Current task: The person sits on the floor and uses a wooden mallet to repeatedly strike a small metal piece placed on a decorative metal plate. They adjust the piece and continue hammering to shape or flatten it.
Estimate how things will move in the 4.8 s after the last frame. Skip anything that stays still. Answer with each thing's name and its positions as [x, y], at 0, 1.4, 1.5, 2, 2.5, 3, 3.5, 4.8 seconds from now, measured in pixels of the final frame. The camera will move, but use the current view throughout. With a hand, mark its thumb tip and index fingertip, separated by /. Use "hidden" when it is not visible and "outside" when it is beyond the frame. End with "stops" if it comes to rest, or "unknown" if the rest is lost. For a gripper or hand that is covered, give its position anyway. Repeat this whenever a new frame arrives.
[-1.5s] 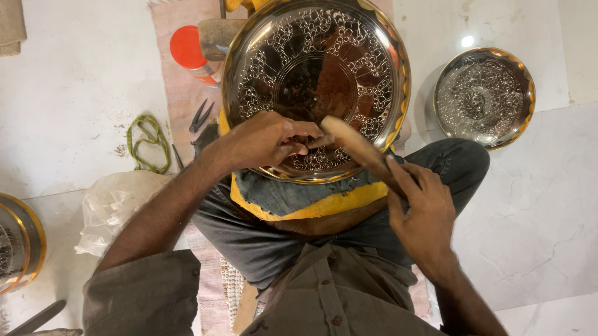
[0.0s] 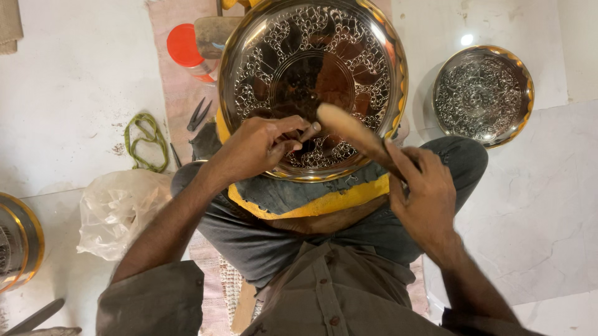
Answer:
flat wooden mallet stick: [363, 142] [352, 121] [358, 116] [358, 127] [357, 124] [347, 86] [348, 112] [353, 97]
small metal chisel: [307, 133] [300, 128] [297, 123] [308, 135] [304, 133] [284, 119] [295, 126] [298, 125]
left hand: [297, 147]/[311, 127] [296, 144]/[299, 125] [295, 138]/[300, 113] [290, 142]/[315, 126] [288, 139]/[313, 122] [282, 134]/[287, 110] [289, 136]/[295, 119] [291, 141]/[298, 120]
right hand: [394, 175]/[391, 141] [391, 149]/[378, 110] [393, 149]/[382, 108] [398, 157]/[383, 122] [386, 155]/[386, 119] [385, 120]/[365, 83] [389, 132]/[369, 97] [388, 137]/[374, 95]

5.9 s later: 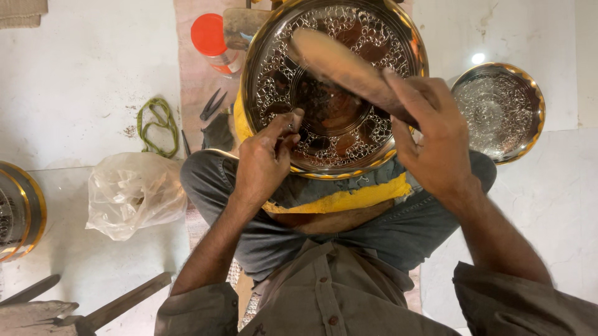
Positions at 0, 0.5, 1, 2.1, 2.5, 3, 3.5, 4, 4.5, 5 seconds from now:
flat wooden mallet stick: [360, 79] [372, 105] [370, 101] [377, 130] [379, 152] [395, 190] [401, 195] [380, 197] [402, 205] [386, 169]
small metal chisel: [295, 122] [303, 123] [296, 122] [318, 128] [329, 143] [334, 161] [336, 162] [335, 168] [333, 160] [326, 143]
left hand: [289, 137]/[295, 114] [299, 137]/[302, 117] [292, 135]/[292, 116] [313, 146]/[320, 126] [307, 147]/[336, 133] [314, 157]/[345, 156] [318, 164]/[338, 156] [317, 168]/[337, 164] [313, 154]/[340, 153] [312, 149]/[330, 135]
right hand: [397, 120]/[384, 78] [399, 125]/[377, 88] [393, 116]/[370, 83] [407, 167]/[404, 128] [406, 186]/[411, 150] [387, 215]/[409, 192] [383, 213]/[399, 190] [379, 217]/[396, 197] [385, 219]/[412, 203] [391, 200]/[406, 170]

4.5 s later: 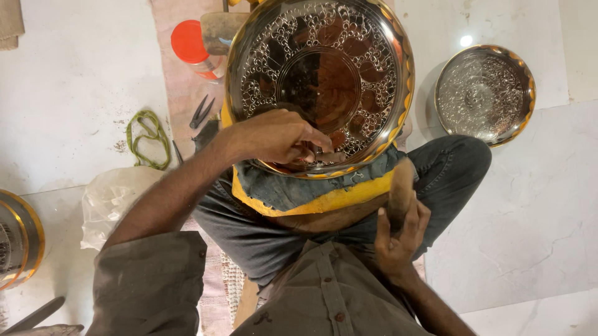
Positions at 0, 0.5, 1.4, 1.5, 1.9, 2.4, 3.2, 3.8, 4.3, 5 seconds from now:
flat wooden mallet stick: [400, 196] [381, 162] [392, 178] [387, 178] [395, 182] [371, 136] [360, 108] [375, 134] [384, 169] [404, 178]
small metal chisel: [326, 157] [318, 141] [325, 155] [324, 155] [327, 154] [299, 124] [301, 126] [318, 134] [330, 153] [329, 158]
left hand: [306, 153]/[333, 149] [304, 148]/[321, 132] [308, 160]/[329, 150] [308, 160]/[331, 148] [306, 156]/[328, 150] [300, 143]/[295, 129] [294, 142]/[301, 112] [307, 146]/[321, 127] [310, 158]/[336, 146] [307, 155]/[336, 151]
right hand: [384, 211]/[409, 193] [388, 192]/[401, 160] [386, 202]/[404, 178] [385, 204]/[397, 179] [382, 205]/[393, 177] [396, 169]/[393, 135] [391, 127]/[369, 86] [410, 166]/[406, 128] [401, 199]/[403, 168] [400, 204]/[414, 176]

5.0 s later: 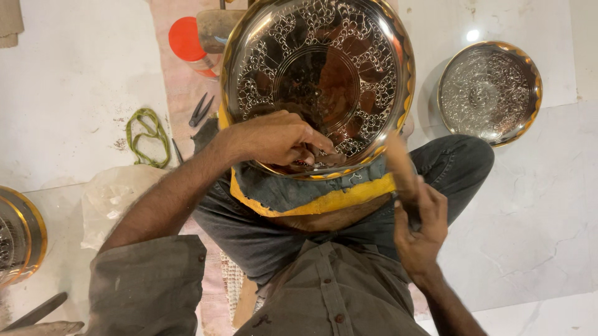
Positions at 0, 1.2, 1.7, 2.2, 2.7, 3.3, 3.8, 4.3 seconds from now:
flat wooden mallet stick: [405, 179] [369, 104] [357, 91] [370, 109] [368, 109] [376, 123] [369, 121] [360, 96]
small metal chisel: [328, 159] [287, 124] [281, 127] [297, 126] [300, 128] [305, 131] [308, 130] [289, 122]
left hand: [307, 156]/[336, 151] [288, 141]/[284, 121] [286, 142]/[277, 126] [293, 142]/[296, 117] [292, 142]/[301, 114] [290, 143]/[308, 126] [297, 141]/[311, 121] [286, 139]/[289, 117]
right hand: [400, 204]/[414, 177] [397, 124]/[370, 92] [387, 112]/[362, 78] [407, 134]/[381, 101] [396, 127]/[378, 95] [412, 147]/[392, 113] [404, 147]/[393, 110] [394, 123]/[379, 84]

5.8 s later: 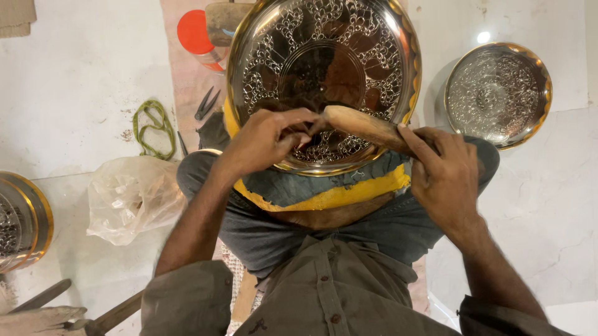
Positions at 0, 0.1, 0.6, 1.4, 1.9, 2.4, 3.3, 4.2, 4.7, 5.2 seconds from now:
flat wooden mallet stick: [382, 133] [378, 131] [386, 108] [368, 90] [361, 90] [376, 106] [440, 65] [423, 115] [415, 160] [428, 144]
small metal chisel: [314, 128] [305, 118] [296, 121] [298, 120] [299, 121] [272, 112] [235, 48] [347, 140] [352, 150] [351, 141]
left hand: [305, 138]/[321, 114] [299, 136]/[306, 109] [297, 139]/[294, 117] [298, 138]/[295, 117] [297, 139]/[297, 118] [280, 121]/[274, 113] [254, 64]/[238, 46] [329, 144]/[355, 130] [326, 150]/[356, 142] [330, 151]/[356, 131]
right hand: [417, 162]/[404, 126] [415, 161]/[400, 125] [405, 123]/[384, 95] [402, 110]/[380, 77] [394, 112]/[372, 75] [412, 129]/[391, 98] [408, 94]/[425, 74] [417, 165]/[441, 123] [428, 189]/[446, 161] [422, 172]/[435, 145]

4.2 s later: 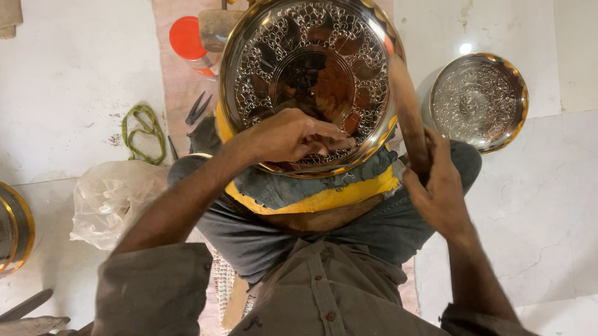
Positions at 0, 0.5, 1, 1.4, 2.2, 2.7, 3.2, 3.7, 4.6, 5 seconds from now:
flat wooden mallet stick: [409, 119] [403, 163] [415, 147] [380, 119] [348, 97] [386, 103] [344, 109] [399, 125] [388, 179] [391, 179]
small metal chisel: [337, 144] [342, 154] [341, 145] [322, 135] [286, 139] [280, 144] [289, 141] [322, 133] [343, 158] [342, 160]
left hand: [319, 148]/[345, 134] [317, 154]/[346, 145] [321, 155]/[346, 135] [312, 148]/[323, 126] [298, 149]/[289, 134] [296, 149]/[285, 141] [301, 145]/[293, 141] [315, 147]/[321, 130] [327, 160]/[354, 152] [321, 155]/[353, 154]
right hand: [404, 168]/[427, 127] [415, 191]/[432, 164] [410, 174]/[421, 148] [412, 146]/[402, 109] [390, 111]/[359, 89] [395, 115]/[364, 94] [383, 125]/[342, 101] [422, 151]/[407, 113] [400, 210]/[409, 179] [404, 205]/[421, 180]

